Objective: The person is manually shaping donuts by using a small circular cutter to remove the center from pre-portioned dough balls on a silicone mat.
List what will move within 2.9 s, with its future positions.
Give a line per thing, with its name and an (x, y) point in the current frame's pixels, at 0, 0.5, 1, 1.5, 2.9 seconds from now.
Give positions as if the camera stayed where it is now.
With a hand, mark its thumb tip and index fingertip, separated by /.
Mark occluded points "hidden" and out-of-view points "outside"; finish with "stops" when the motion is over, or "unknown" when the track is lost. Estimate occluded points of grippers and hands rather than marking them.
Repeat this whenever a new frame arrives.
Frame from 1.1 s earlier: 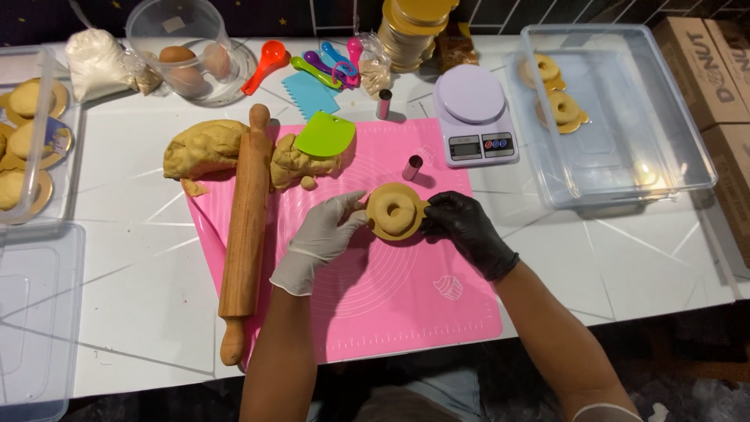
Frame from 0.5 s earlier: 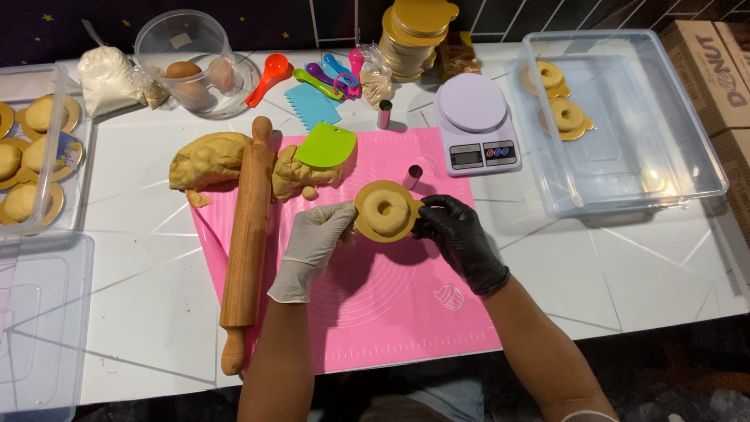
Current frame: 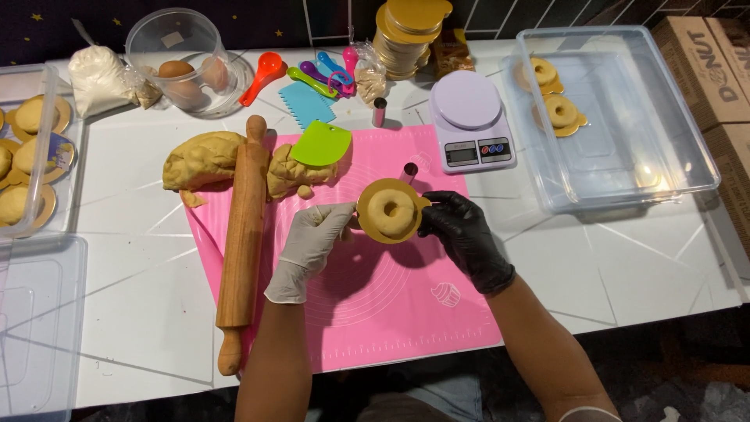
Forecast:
ring-shaped dough donut on a gold round board: (390, 211) (567, 84) (598, 77) (599, 76) (555, 85)
left hand: (358, 202)/(361, 212) (351, 206)/(354, 209) (356, 204)/(348, 223) (352, 207)/(345, 228) (306, 192)/(299, 179)
right hand: (426, 210)/(427, 195) (598, 98)/(608, 93) (620, 118)/(613, 108) (610, 107)/(610, 101) (369, 205)/(360, 197)

